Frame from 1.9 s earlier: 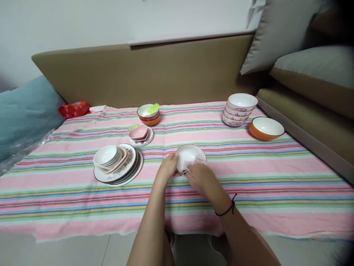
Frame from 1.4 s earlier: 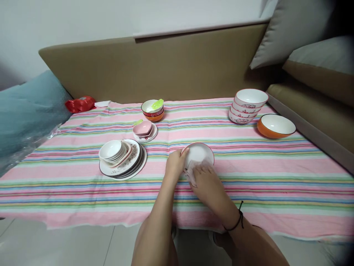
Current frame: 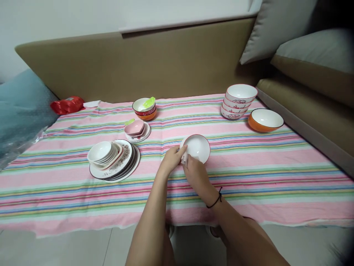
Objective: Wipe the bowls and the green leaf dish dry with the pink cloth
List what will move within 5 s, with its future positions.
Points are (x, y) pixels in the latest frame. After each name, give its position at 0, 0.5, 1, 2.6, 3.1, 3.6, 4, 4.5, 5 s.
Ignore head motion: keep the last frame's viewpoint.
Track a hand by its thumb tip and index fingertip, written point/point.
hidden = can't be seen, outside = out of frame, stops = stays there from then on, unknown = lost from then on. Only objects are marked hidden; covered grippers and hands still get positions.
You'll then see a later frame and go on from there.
white bowl with red rim: (196, 149) (194, 147) (192, 147) (190, 145) (186, 145) stops
pale pink cloth: (188, 159) (187, 154) (185, 158) (184, 156) (181, 157) stops
left hand: (187, 145)/(182, 157) (185, 142)/(184, 138) (184, 144)/(179, 141) (181, 146)/(180, 145) (179, 148)/(177, 146) (158, 140)/(167, 141) (166, 143)/(168, 142) (178, 145)/(174, 143) (174, 140)/(175, 147)
right hand: (185, 160)/(182, 157) (183, 156)/(182, 149) (183, 161)/(180, 152) (182, 158)/(179, 153) (181, 159)/(177, 152) (175, 163)/(177, 152) (184, 162)/(176, 153) (179, 163)/(176, 153) (176, 164)/(174, 150)

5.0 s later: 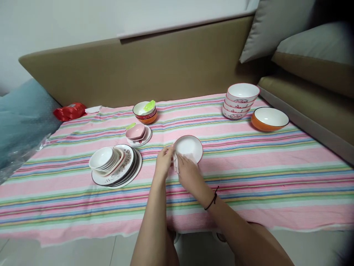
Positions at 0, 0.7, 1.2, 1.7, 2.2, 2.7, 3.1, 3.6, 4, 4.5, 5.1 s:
left hand: (176, 143)/(177, 150) (179, 146)/(174, 140) (181, 147)/(175, 143) (178, 151)/(178, 144) (179, 150)/(177, 148) unknown
right hand: (179, 167)/(176, 153) (187, 164)/(183, 158) (184, 164)/(181, 158) (181, 166)/(176, 157) (183, 165)/(181, 157) (181, 162)/(176, 153) (189, 168)/(186, 158) (185, 164)/(182, 166) (182, 163)/(182, 164) (186, 165)/(182, 160) (182, 166)/(178, 159)

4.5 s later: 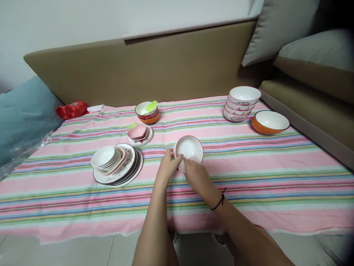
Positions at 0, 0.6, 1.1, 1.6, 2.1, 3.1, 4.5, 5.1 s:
right hand: (186, 166)/(182, 160) (183, 166)/(178, 160) (179, 171)/(181, 159) (181, 171)/(176, 157) (188, 168)/(183, 160) (187, 167)/(181, 156) (187, 172)/(184, 160) (188, 168)/(184, 159)

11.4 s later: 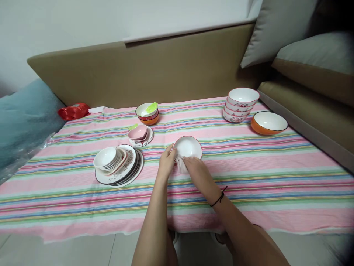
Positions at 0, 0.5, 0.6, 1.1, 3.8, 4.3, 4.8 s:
white bowl with red rim: (188, 150) (190, 150) (190, 151) (189, 152) (191, 159) (189, 157) (191, 154)
pale pink cloth: (182, 163) (183, 164) (186, 166) (207, 143) (187, 168) (192, 144) (191, 153)
right hand: (187, 165)/(180, 159) (188, 167)/(181, 160) (187, 170)/(186, 167) (210, 141)/(206, 141) (186, 165)/(187, 171) (198, 151)/(189, 136) (189, 163)/(183, 149)

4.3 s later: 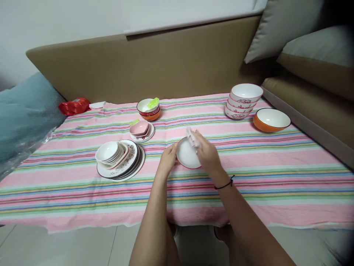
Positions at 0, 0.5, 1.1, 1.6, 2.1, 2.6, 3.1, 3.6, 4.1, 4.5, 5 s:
pale pink cloth: (193, 139) (192, 148) (190, 151) (189, 151) (187, 149) (188, 150) (188, 151) (188, 151) (187, 160) (200, 137) (189, 147)
right hand: (199, 146)/(191, 132) (189, 158)/(184, 145) (185, 158)/(180, 148) (177, 160)/(180, 151) (177, 158)/(180, 147) (182, 167)/(183, 146) (183, 166)/(183, 147) (181, 170)/(182, 146) (184, 164)/(181, 165) (206, 136)/(200, 140) (189, 154)/(180, 145)

